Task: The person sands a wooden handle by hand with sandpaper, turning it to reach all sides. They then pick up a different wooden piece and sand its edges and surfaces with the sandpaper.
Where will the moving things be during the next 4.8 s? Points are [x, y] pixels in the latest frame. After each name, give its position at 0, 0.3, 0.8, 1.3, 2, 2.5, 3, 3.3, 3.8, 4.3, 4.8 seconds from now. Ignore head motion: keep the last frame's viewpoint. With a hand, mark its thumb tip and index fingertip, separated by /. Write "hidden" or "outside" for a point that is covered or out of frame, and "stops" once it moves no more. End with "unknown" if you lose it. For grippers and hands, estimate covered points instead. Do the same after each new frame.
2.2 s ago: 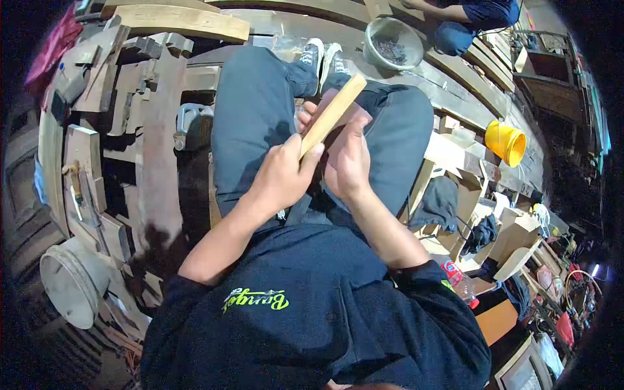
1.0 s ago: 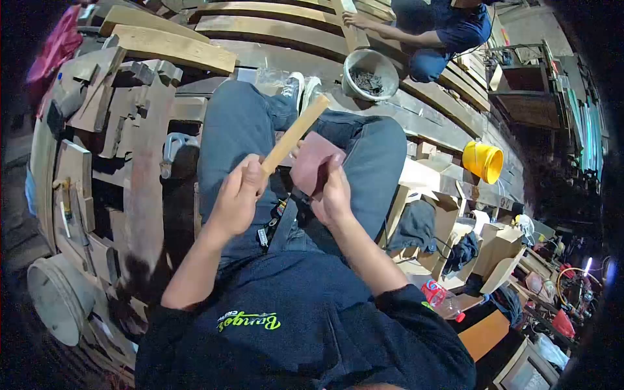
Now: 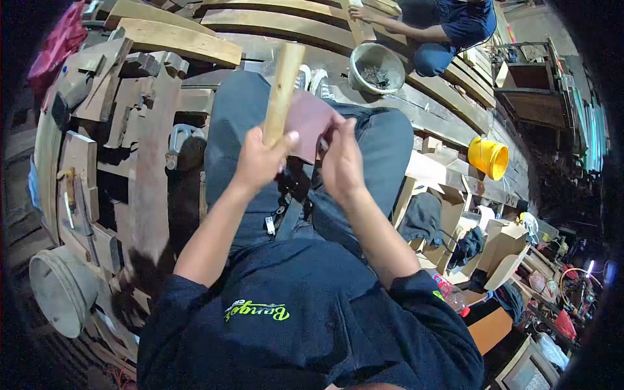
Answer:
light wooden handle: [279, 102] [242, 85] [248, 83] [245, 83] [247, 83] [234, 92] [189, 117] [197, 111] [155, 152] [223, 251] [295, 242]
reddish-brown sandpaper sheet: [309, 125] [268, 94] [269, 94] [269, 93] [269, 94] [257, 104] [222, 121] [235, 116] [214, 157] [304, 295] [348, 284]
left hand: [296, 134]/[290, 139] [266, 102]/[262, 105] [269, 104]/[264, 106] [267, 103]/[263, 109] [266, 105]/[265, 111] [256, 114]/[255, 119] [217, 131]/[214, 136] [226, 126]/[222, 127] [201, 168]/[201, 176] [281, 309]/[277, 300] [322, 295]/[315, 287]
right hand: [356, 119]/[326, 109] [440, 190]/[388, 193] [467, 298]/[445, 329] [428, 219]/[367, 259] [354, 211]/[349, 197] [449, 201]/[444, 185] [510, 243]/[499, 198] [495, 291]/[460, 196] [332, 316]/[331, 299] [362, 315]/[360, 298] [355, 311]/[373, 278]

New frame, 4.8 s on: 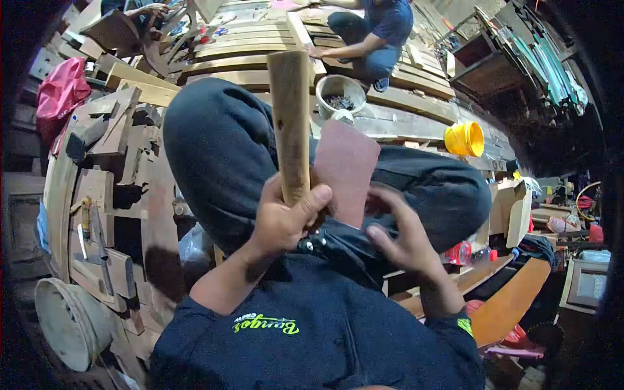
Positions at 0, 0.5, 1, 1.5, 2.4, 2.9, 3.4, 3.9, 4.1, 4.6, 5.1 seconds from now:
light wooden handle: [293, 141] [283, 148] [307, 177] [312, 175] [310, 175] [289, 167] [298, 186] [298, 181] [293, 165] [310, 188] [301, 166]
reddish-brown sandpaper sheet: [343, 173] [341, 166] [314, 166] [317, 164] [318, 163] [299, 168] [313, 163] [314, 163] [308, 166] [330, 162] [318, 166]
left hand: [326, 188]/[320, 190] [282, 179]/[278, 163] [296, 204]/[283, 203] [299, 202]/[286, 198] [297, 203]/[284, 202] [283, 193]/[267, 195] [288, 203]/[272, 206] [284, 200]/[268, 204] [284, 189]/[268, 194] [296, 207]/[280, 208] [291, 187]/[273, 191]
right hand: [369, 231]/[370, 191] [362, 157]/[339, 142] [354, 162]/[315, 148] [357, 168]/[314, 147] [356, 161]/[325, 148] [320, 165]/[295, 166] [340, 161]/[317, 155] [342, 160]/[322, 148] [329, 159]/[304, 151] [352, 165]/[337, 154] [337, 161]/[312, 157]

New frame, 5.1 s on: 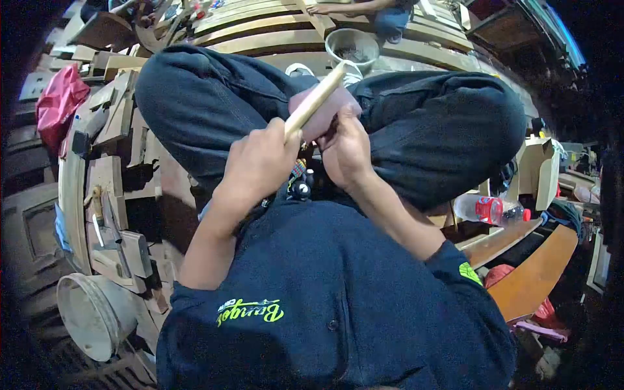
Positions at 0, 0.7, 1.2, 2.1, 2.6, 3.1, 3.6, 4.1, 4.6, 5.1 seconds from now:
light wooden handle: [305, 109] [118, 134] [114, 130] [136, 42] [62, 143] [70, 115] [116, 138] [206, 140] [160, 177] [204, 174]
reddish-brown sandpaper sheet: [327, 109] [443, 128] [544, 155] outside [465, 17] [465, 6] [564, 59] [191, 129] [204, 174] [203, 173]
left hand: [295, 134]/[277, 140] [135, 143]/[147, 132] [140, 138]/[148, 123] [173, 94]/[178, 95] [181, 172]/[184, 168] [130, 120]/[141, 115] [155, 151]/[159, 143] [222, 158]/[227, 152] [174, 202]/[185, 194] [211, 200]/[216, 201]
right hand: [347, 102]/[318, 101] [468, 138]/[466, 69] [545, 155]/[544, 138] outside [473, 19]/[480, 9] [471, 22]/[481, 16] [556, 59]/[565, 58] [204, 155]/[203, 116] [198, 172]/[195, 171] [204, 149]/[187, 158]

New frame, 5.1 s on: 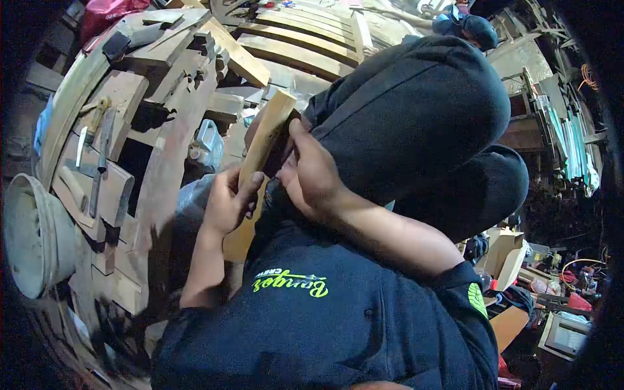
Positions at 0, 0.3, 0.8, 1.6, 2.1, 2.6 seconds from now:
light wooden handle: [263, 144] [266, 133] [268, 143] [269, 136] [258, 154] [243, 160]
reddish-brown sandpaper sheet: [278, 141] [282, 137] [287, 143] [295, 132] [297, 123] [300, 122]
left hand: [260, 172]/[258, 178] [266, 164]/[264, 172] [260, 169]/[261, 177] [260, 167]/[260, 171] [250, 178]/[253, 182] [233, 184]/[229, 191]
right hand: [295, 120]/[268, 118] [303, 114]/[269, 113] [301, 123]/[281, 121] [289, 153]/[295, 143] [317, 122]/[295, 129] [324, 118]/[295, 116]

